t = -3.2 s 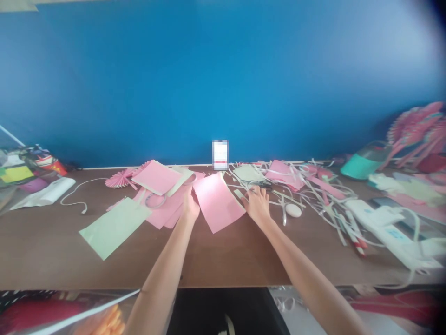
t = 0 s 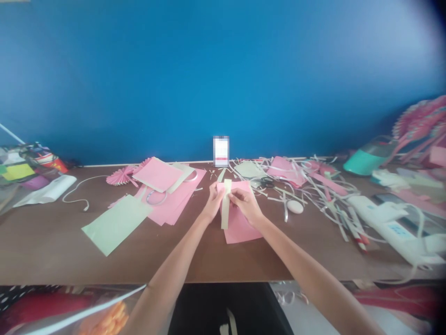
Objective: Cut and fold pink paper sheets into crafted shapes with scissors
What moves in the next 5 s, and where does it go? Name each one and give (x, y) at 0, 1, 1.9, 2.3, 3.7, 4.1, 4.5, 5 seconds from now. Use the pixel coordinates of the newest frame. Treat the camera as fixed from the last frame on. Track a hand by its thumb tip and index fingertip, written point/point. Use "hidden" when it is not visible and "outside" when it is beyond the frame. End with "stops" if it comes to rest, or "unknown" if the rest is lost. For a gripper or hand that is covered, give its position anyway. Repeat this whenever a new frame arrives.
pale green paper strip: (226, 204) (213, 197) (220, 199) (221, 200) stops
right hand: (230, 194)/(228, 196) (235, 195)/(231, 192) (235, 199)/(229, 198) (233, 199)/(229, 199) (232, 199)/(229, 200) (232, 199)/(228, 201) (232, 202)/(226, 202) (231, 205)/(224, 203)

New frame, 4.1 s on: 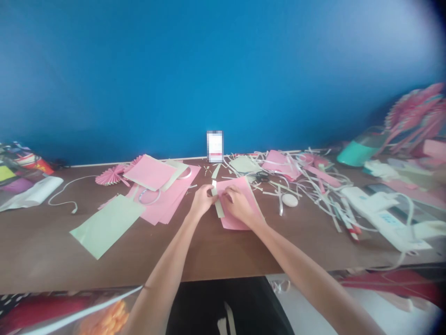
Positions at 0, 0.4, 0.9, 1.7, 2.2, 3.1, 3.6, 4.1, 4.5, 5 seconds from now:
right hand: (227, 196)/(223, 197) (227, 198)/(221, 198) (226, 201)/(219, 199) (223, 207)/(219, 200) (221, 210)/(218, 203) (230, 208)/(220, 214) (230, 208)/(220, 214) (228, 209)/(220, 214) (227, 210)/(221, 214) (224, 217)/(220, 208)

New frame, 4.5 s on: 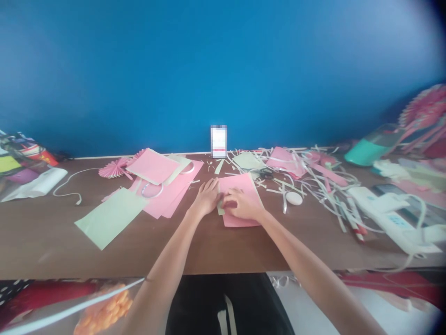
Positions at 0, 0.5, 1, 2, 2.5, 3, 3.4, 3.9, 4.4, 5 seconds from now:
pink paper sheet: (240, 200) (240, 200) (240, 200) (238, 183) (229, 162) (214, 179) (222, 186) stops
pale green paper strip: (220, 199) (220, 199) (220, 199) (221, 169) (221, 170) (220, 171) (221, 180) (223, 177) (221, 178) (225, 177)
left hand: (222, 193)/(223, 182) (220, 196)/(221, 182) (215, 188)/(211, 178) (219, 183)/(215, 192) (226, 186)/(235, 181) (218, 182)/(197, 160) (217, 181)/(213, 180) (211, 176)/(206, 182) stops
right hand: (230, 206)/(224, 210) (227, 213)/(223, 204) (247, 186)/(253, 175) (262, 175)/(266, 167) (233, 188)/(233, 172) (236, 189)/(235, 194) (235, 189)/(235, 192) (236, 185)/(245, 194) (238, 184)/(235, 183) (239, 184)/(234, 181)

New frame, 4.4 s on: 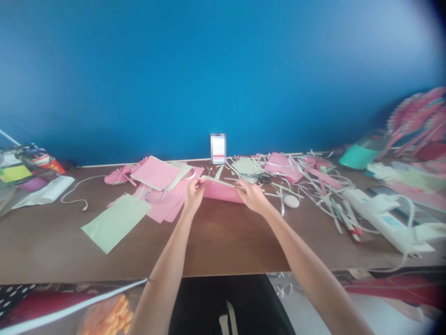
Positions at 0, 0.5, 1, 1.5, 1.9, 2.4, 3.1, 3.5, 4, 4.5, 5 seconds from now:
pink paper sheet: (222, 192) (225, 190) (224, 193) (233, 191) (234, 190) (233, 190) (232, 186) (227, 188) (233, 188) stops
pale green paper strip: (220, 181) (224, 181) (225, 185) (229, 180) (230, 179) (229, 178) (226, 174) (222, 178) (229, 175) stops
black-handled scissors: (260, 178) (260, 178) (260, 178) (260, 178) (261, 176) (273, 156) (267, 166) (255, 182) (255, 185) stops
left hand: (210, 181)/(204, 187) (211, 182)/(206, 188) (211, 183)/(209, 189) (213, 178)/(212, 183) (214, 177)/(213, 183) (214, 178)/(211, 184) (210, 175)/(209, 182) (209, 174)/(209, 179) (210, 176)/(211, 182) stops
right hand: (237, 188)/(234, 187) (238, 188)/(233, 186) (236, 191)/(236, 195) (267, 179)/(263, 175) (265, 176)/(260, 170) (282, 163)/(271, 165) (274, 172)/(265, 167) (262, 189)/(258, 181) (261, 195)/(255, 188) (262, 197)/(255, 195) (261, 197)/(254, 195)

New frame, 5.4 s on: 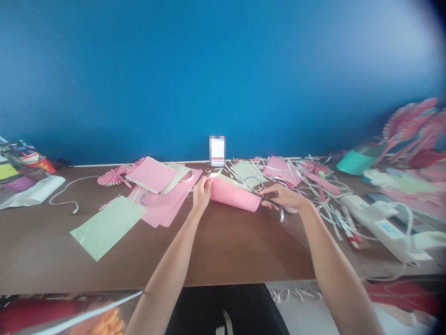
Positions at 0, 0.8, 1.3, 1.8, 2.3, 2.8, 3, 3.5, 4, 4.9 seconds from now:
pink paper sheet: (234, 194) (234, 193) (237, 195) (239, 197) (238, 198) (238, 200) (237, 200) (241, 201) stops
black-handled scissors: (261, 195) (262, 195) (259, 196) (258, 197) (256, 197) (254, 196) (253, 197) (252, 195) stops
left hand: (211, 180)/(211, 185) (217, 182)/(213, 183) (220, 184)/(219, 183) (222, 185)/(222, 184) (220, 184)/(221, 183) (223, 186)/(223, 186) stops
right hand: (262, 203)/(255, 198) (265, 203)/(257, 200) (265, 204)/(256, 200) (261, 206)/(256, 204) (258, 204)/(256, 206) (257, 206)/(253, 203) (255, 207)/(255, 205) (254, 209)/(254, 205) (252, 207)/(257, 205) (251, 205)/(255, 207)

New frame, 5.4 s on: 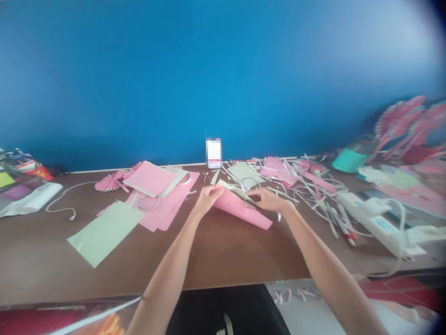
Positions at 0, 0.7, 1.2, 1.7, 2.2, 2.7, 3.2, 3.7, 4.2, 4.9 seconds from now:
right hand: (247, 208)/(251, 207) (244, 208)/(253, 206) (244, 207)/(252, 207) (244, 209)/(240, 204) (244, 208)/(238, 200) stops

